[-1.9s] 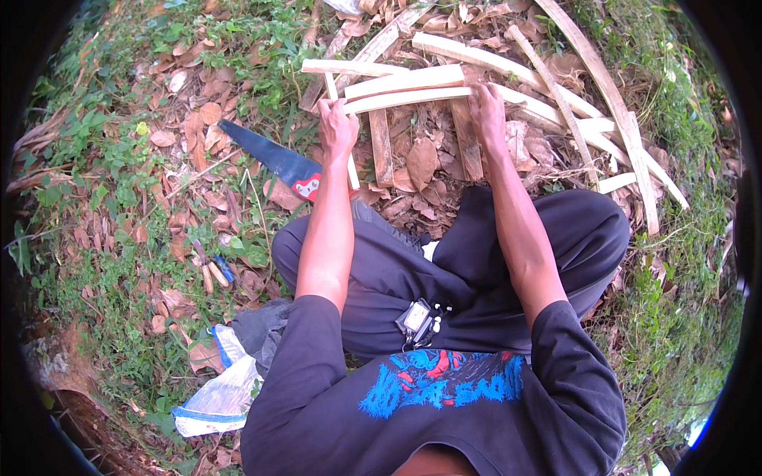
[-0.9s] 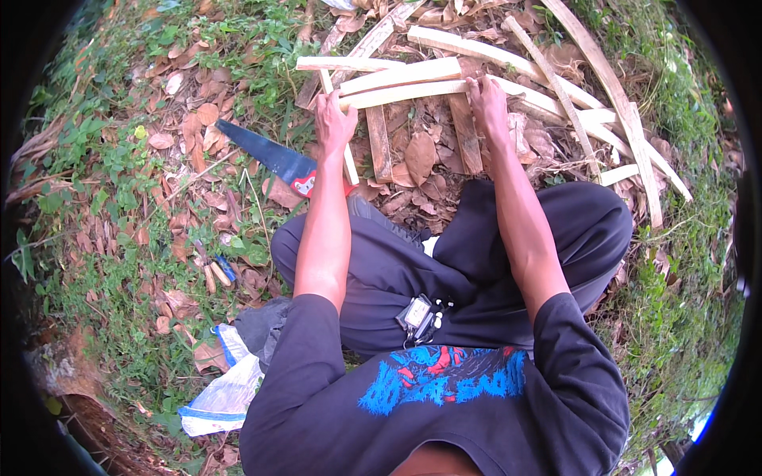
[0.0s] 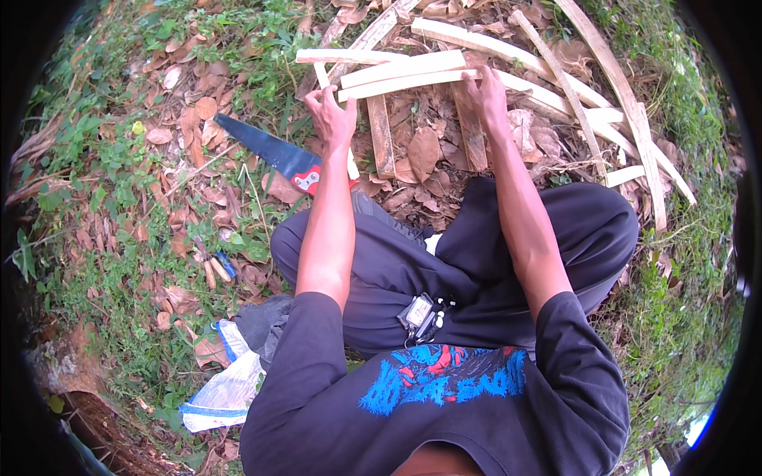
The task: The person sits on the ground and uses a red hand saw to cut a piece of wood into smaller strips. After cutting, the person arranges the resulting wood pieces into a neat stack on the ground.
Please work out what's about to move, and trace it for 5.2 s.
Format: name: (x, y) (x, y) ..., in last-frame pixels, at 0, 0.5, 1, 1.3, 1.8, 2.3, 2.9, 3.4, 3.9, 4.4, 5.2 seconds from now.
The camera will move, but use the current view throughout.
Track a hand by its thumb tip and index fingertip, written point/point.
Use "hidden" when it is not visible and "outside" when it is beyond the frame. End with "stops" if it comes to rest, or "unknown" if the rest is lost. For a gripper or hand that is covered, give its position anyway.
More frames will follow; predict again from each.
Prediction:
yellowish wood strip: (337, 123) (329, 119) (282, 138) (316, 116) (325, 120) (328, 120) (401, 101) (419, 96) (420, 94) (414, 89) (414, 89)
short pale wood strip: (350, 56) (350, 56) (350, 56) (350, 56) (350, 56) (350, 56) (350, 56) (350, 56) (350, 56) (363, 64) (430, 93)
left hand: (349, 98)/(332, 88) (323, 96)/(315, 96) (274, 121)/(266, 123) (320, 120)/(311, 117) (328, 109)/(322, 108) (333, 107)/(328, 107) (405, 108)/(405, 83) (358, 112)/(350, 103) (359, 110)/(348, 106) (332, 86)/(326, 72) (363, 106)/(365, 94)
right hand: (466, 74)/(477, 69) (503, 59)/(511, 53) (470, 89)/(473, 83) (431, 94)/(418, 58) (417, 94)/(394, 64) (418, 91)/(397, 65) (460, 81)/(465, 64) (479, 92)/(490, 87) (481, 89)/(490, 86) (487, 90)/(492, 90) (492, 94)/(491, 93)

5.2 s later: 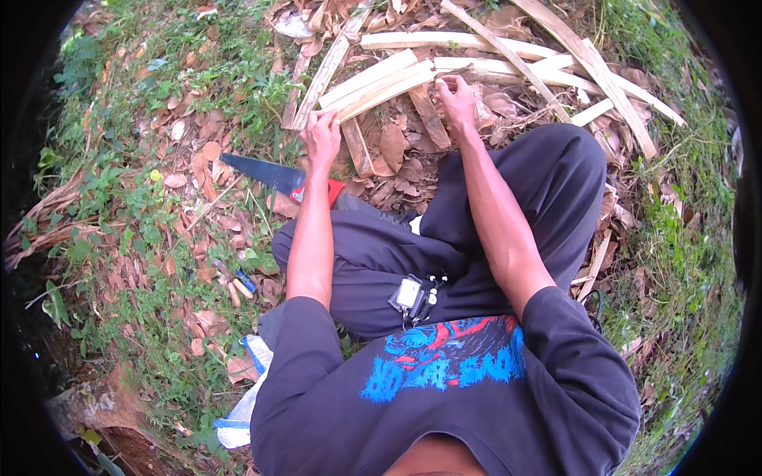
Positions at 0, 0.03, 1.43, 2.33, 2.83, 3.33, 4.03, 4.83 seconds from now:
short pale wood strip: (385, 96) (384, 98) (387, 109) (373, 111) stops
left hand: (336, 123)/(335, 113) (338, 124)/(338, 114) (358, 129)/(352, 122) (325, 130)/(313, 129) (350, 141)/(333, 140) (383, 174)/(373, 170) (402, 181)/(394, 170) (321, 234)/(300, 234)
right hand: (439, 81)/(441, 81) (436, 83)/(439, 82) (424, 102)/(432, 96) (434, 97)/(438, 94) (436, 99)/(440, 96) (429, 99)/(430, 96) (450, 72)/(447, 73) (376, 80)/(366, 60)

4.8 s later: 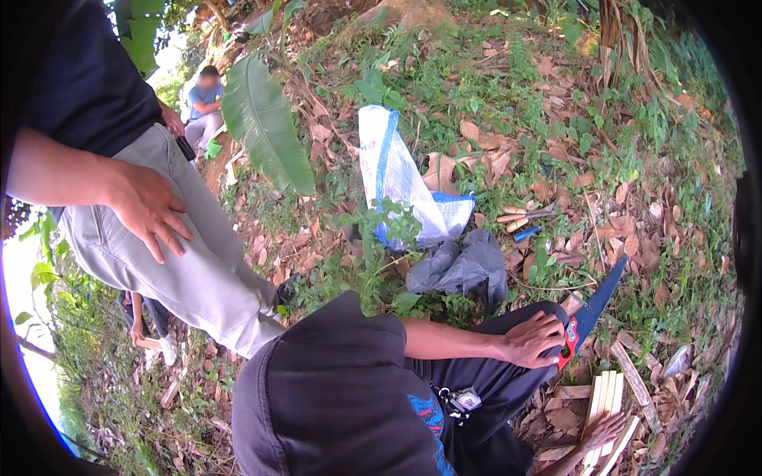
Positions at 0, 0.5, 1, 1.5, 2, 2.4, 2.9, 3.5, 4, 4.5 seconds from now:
left hand: (554, 363)/(562, 345) (553, 363)/(558, 345) (555, 359)/(558, 346) (554, 361)/(557, 348) (554, 361)/(556, 347) (555, 361)/(558, 346) (553, 360)/(552, 347) (554, 345)/(556, 334) (583, 396)/(585, 392) (586, 385)/(588, 381)
right hand: (607, 416)/(624, 414) (605, 414)/(623, 412) (599, 417)/(619, 415) (588, 421)/(613, 418) (590, 424)/(613, 419) (594, 430)/(615, 419) (581, 436)/(607, 423) (585, 438)/(591, 452) outside (336, 463)/(327, 465)

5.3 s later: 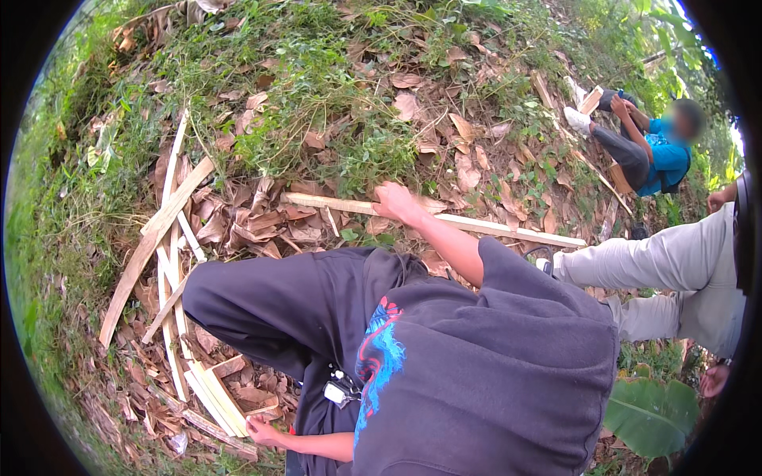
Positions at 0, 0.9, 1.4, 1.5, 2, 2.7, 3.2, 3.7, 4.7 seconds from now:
short pale wood strip: (230, 401) (230, 401) (230, 401) (230, 401) (230, 401) (230, 401) (232, 396) (251, 393) (248, 403)
left hand: (247, 418)/(248, 418) (250, 420)/(252, 420) (255, 435)/(257, 433) (254, 436)/(255, 433) (271, 434)/(271, 434) (258, 429)/(258, 428) (258, 423)/(259, 422) (278, 417)/(281, 416) (261, 427)/(264, 425)
right hand: (371, 203)/(378, 198) (183, 305)/(187, 294) (182, 317)/(188, 304) (184, 331)/(190, 316) (139, 330)/(145, 320) (179, 356)/(180, 345) (211, 362)/(211, 353) (234, 348)/(232, 345) (208, 348)/(213, 344)

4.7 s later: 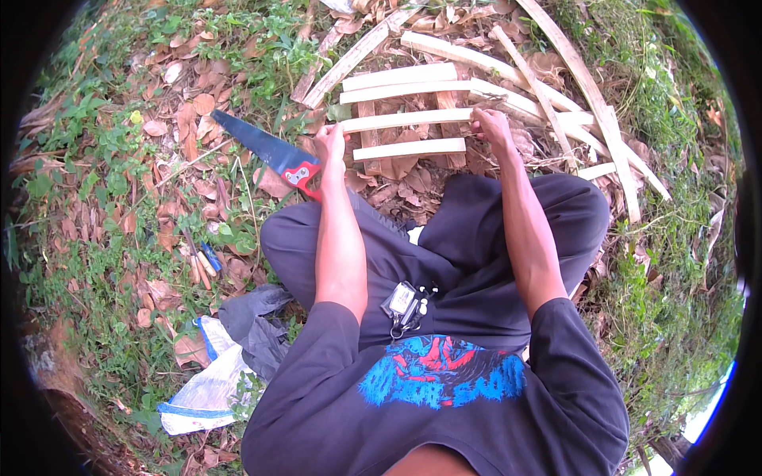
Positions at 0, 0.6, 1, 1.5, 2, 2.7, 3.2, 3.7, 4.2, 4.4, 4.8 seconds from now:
wide pale wood strip: (399, 76) (399, 76) (399, 76) (399, 76) (399, 76) (404, 75) (411, 114) stops
narrow pale wood strip: (405, 89) (405, 89) (405, 89) (406, 97) (411, 123) stops
yellowish wood strip: (405, 119) (414, 137) stops
wood strip with brown weathered side: (313, 65) (313, 65) (313, 65) (313, 65) (313, 65) (313, 65) (313, 65) (318, 58) (314, 49) (330, 53) (396, 71)
left hand: (340, 123)/(340, 127) (349, 138)/(343, 144) (341, 108)/(331, 106) (340, 107)/(340, 108) (346, 125)/(341, 131) (349, 93)/(331, 84) (353, 110)/(347, 113) (305, 85)/(298, 85) (278, 76)/(283, 80) (273, 78)/(278, 81) (327, 79)/(333, 88)
right hand: (473, 112)/(472, 118) (478, 132)/(479, 138) (485, 100)/(489, 97) (475, 99)/(475, 100) (478, 115)/(482, 119) (447, 89)/(457, 68) (467, 106)/(479, 110) (465, 101)/(473, 104) (471, 96)/(477, 99) (468, 87)/(472, 89) (469, 69)/(469, 65)

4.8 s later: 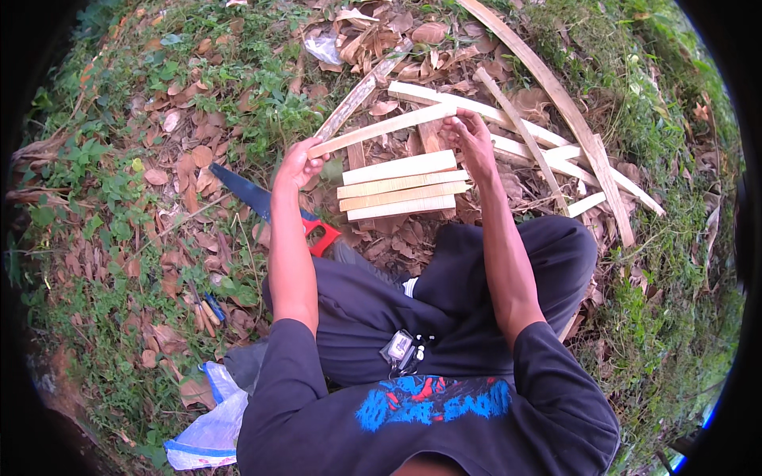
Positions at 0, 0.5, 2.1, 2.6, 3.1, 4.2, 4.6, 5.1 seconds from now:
wood strip with brown weathered side: (383, 127) (390, 137) (398, 137) (401, 153) stops
left hand: (318, 136)/(324, 145) (322, 131)/(328, 141) (342, 143)/(340, 146) (351, 154)/(346, 153) (348, 155)/(346, 154) (347, 149)/(345, 148) (348, 149)/(340, 155) (349, 154)/(341, 158)
right hand: (453, 119)/(453, 114) (457, 119)/(458, 128) (461, 135)/(462, 128) (459, 141)/(461, 135) stops

